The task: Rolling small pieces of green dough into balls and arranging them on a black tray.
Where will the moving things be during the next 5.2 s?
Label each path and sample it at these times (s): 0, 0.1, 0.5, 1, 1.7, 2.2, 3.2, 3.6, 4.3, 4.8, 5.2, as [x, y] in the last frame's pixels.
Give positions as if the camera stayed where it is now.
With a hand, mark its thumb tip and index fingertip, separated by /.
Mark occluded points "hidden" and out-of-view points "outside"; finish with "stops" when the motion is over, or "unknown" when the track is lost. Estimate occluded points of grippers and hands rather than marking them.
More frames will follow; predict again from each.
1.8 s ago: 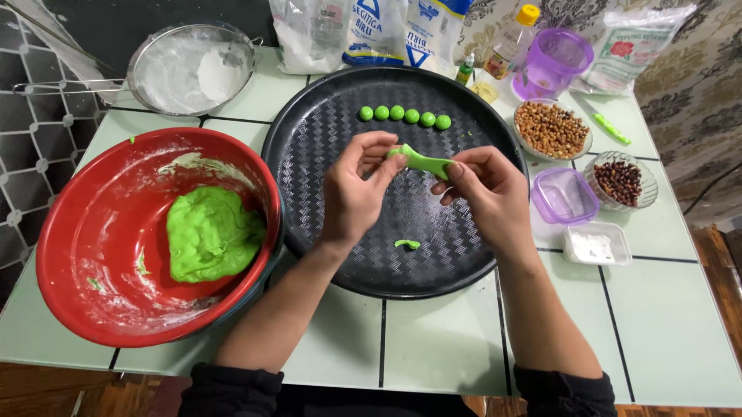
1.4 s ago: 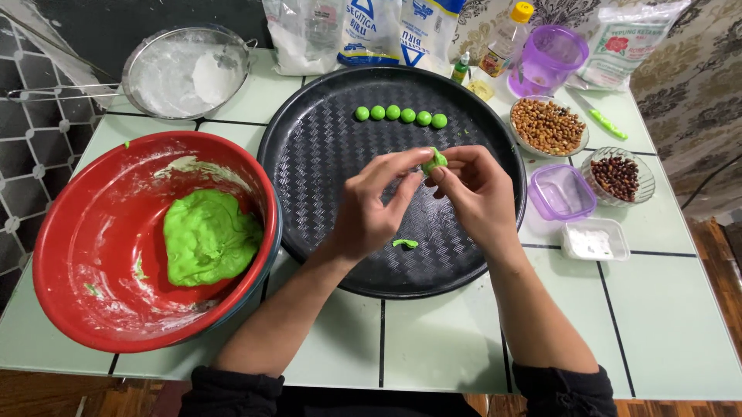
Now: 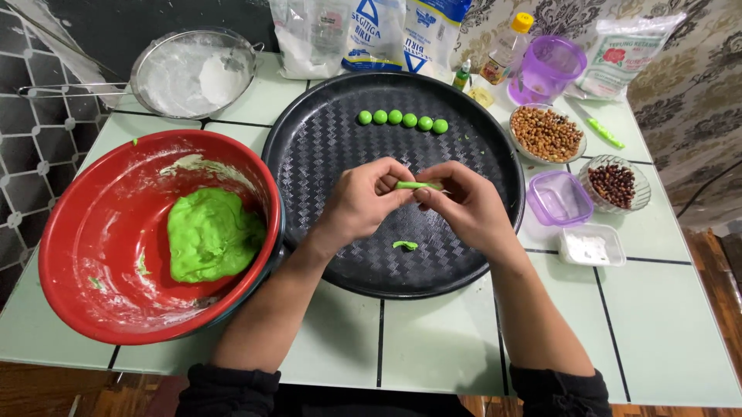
small piece of green dough: [412, 185] [419, 187] [424, 176] [419, 185] [436, 180] [412, 144] [391, 140] [410, 159] [425, 179] [406, 181] [405, 172]
left hand: [416, 192]/[415, 180] [422, 195]/[419, 181] [408, 166]/[412, 159] [405, 176]/[412, 161] [415, 179]/[430, 159] [383, 145]/[405, 133] [375, 138]/[380, 123] [398, 157]/[399, 148] [415, 199]/[412, 166] [405, 174]/[410, 169] [396, 176]/[392, 139]
right hand: [421, 193]/[418, 175] [436, 180]/[430, 172] [444, 178]/[441, 154] [498, 184]/[494, 170] [561, 196]/[546, 188] [418, 198]/[397, 159] [413, 159]/[403, 123] [424, 155]/[423, 137] [434, 165]/[430, 138] [419, 171]/[421, 132] [428, 164]/[418, 151]

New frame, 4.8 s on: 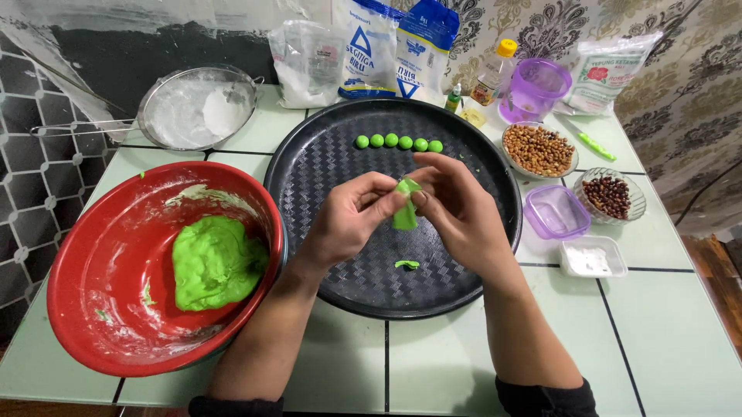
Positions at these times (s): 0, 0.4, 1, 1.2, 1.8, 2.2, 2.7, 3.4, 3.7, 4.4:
small piece of green dough: [405, 204] [403, 195] [397, 189] [403, 193] [400, 204] [406, 191] [407, 189] [408, 183] [407, 188] [401, 193]
left hand: [404, 197]/[408, 192] [394, 200]/[389, 165] [411, 207]/[409, 177] [408, 202]/[402, 186] [394, 189]/[398, 194] [413, 207]/[403, 182] [393, 191]/[390, 175] [391, 185]/[395, 169] [392, 189]/[396, 175] [399, 191]/[399, 182]
right hand: [416, 193]/[417, 157] [425, 187]/[414, 175] [411, 198]/[409, 179] [411, 203]/[408, 191] [407, 205]/[408, 195] [420, 187]/[420, 178] [420, 194]/[417, 181] [426, 179]/[424, 158] [421, 188]/[413, 170] [397, 202]/[399, 177]

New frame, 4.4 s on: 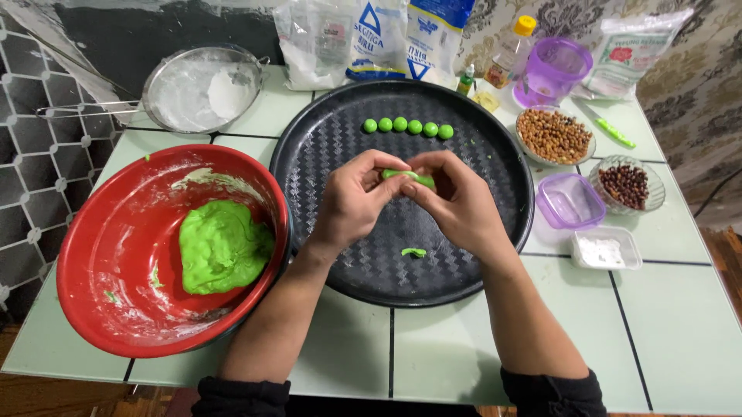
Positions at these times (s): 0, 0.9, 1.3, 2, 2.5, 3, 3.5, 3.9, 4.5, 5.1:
small piece of green dough: [409, 178] [434, 162] [417, 179] [411, 168] [407, 168] [408, 176] [411, 169] [412, 175] [416, 175] [418, 172]
left hand: [408, 176]/[408, 167] [408, 181]/[405, 174] [419, 192]/[406, 160] [399, 164]/[409, 165] [405, 168]/[408, 165] [407, 171]/[406, 175] [410, 178]/[409, 169] [399, 175]/[401, 161] [408, 189]/[406, 154] [402, 174]/[408, 163]
right hand: [406, 188]/[408, 162] [469, 144]/[479, 126] [424, 172]/[429, 160] [414, 178]/[417, 157] [405, 183]/[407, 159] [410, 183]/[413, 173] [435, 161]/[422, 157] [426, 179]/[424, 153] [419, 180]/[417, 161] [437, 173]/[436, 156]

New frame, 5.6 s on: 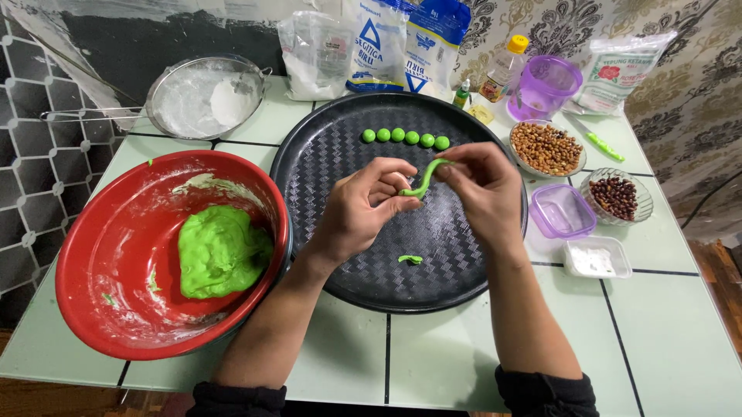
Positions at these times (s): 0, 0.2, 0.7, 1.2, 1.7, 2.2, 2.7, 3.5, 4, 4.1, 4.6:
small piece of green dough: [425, 177] [414, 184] [405, 179] [416, 179] [404, 183] [404, 185] [412, 192] [416, 176] [362, 180] [384, 195] hidden
left hand: [416, 198]/[412, 170] [414, 193]/[406, 159] [412, 185]/[406, 172] [408, 178]/[408, 188] [410, 180]/[400, 198] [405, 172]/[401, 188] [407, 176]/[410, 200] [403, 175]/[408, 174] [364, 157]/[337, 112] [354, 156]/[359, 118] [371, 158]/[411, 139]
right hand: [439, 168]/[448, 152] [425, 175]/[418, 166] [429, 183]/[422, 161] [424, 183]/[424, 150] [423, 184]/[413, 164] [414, 185]/[406, 171] [414, 189]/[414, 183] [430, 172]/[430, 156] [403, 198]/[392, 166] [389, 196]/[390, 152] [374, 217]/[367, 168]

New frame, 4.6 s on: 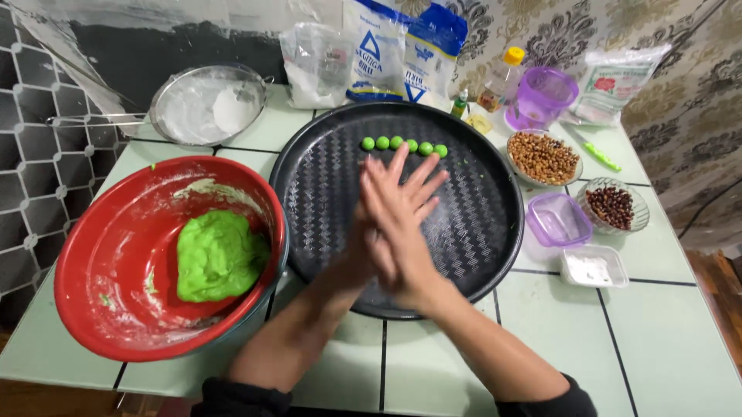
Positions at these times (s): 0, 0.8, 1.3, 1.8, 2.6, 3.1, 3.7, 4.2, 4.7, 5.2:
small piece of green dough: hidden hidden hidden [394, 178] [401, 183] [399, 186] [413, 181] [412, 185] [402, 182] [402, 196]
left hand: [367, 164]/[407, 146] [357, 165]/[413, 156] [348, 161]/[403, 145] [392, 177]/[395, 167] [398, 179]/[399, 179] [407, 191]/[405, 179] [398, 186]/[397, 177] [404, 199]/[404, 174] [400, 189]/[398, 176] [415, 199]/[414, 183]
right hand: [369, 222]/[363, 173] [376, 217]/[369, 175] [361, 241]/[349, 197] [411, 159]/[407, 135] [422, 179]/[411, 166] [414, 188]/[408, 179] [433, 178]/[433, 161] [422, 178]/[428, 164] [411, 192]/[413, 158] [409, 204]/[419, 159]

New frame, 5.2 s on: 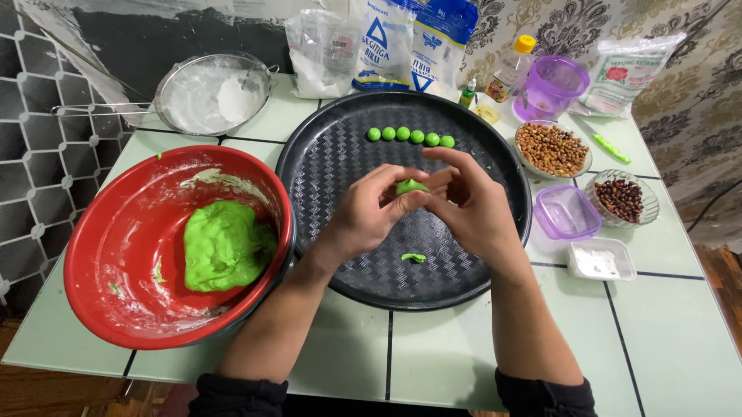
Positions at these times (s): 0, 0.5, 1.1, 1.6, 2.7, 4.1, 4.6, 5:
small piece of green dough: [410, 188] [411, 180] [419, 181] [430, 177] [407, 188] [412, 180] [407, 184] [409, 174]
left hand: [424, 191]/[423, 174] [409, 178]/[408, 187] [413, 192]/[413, 164] [414, 191]/[410, 172] [413, 195]/[406, 186] [412, 195]/[411, 156] [406, 187]/[408, 183] [410, 182]/[409, 169]
right hand: [418, 197]/[428, 151] [408, 195]/[411, 168] [431, 179]/[435, 152] [458, 173]/[460, 151] [417, 191]/[412, 168] [421, 182]/[429, 157] [406, 194]/[413, 168] [420, 179]/[416, 167]

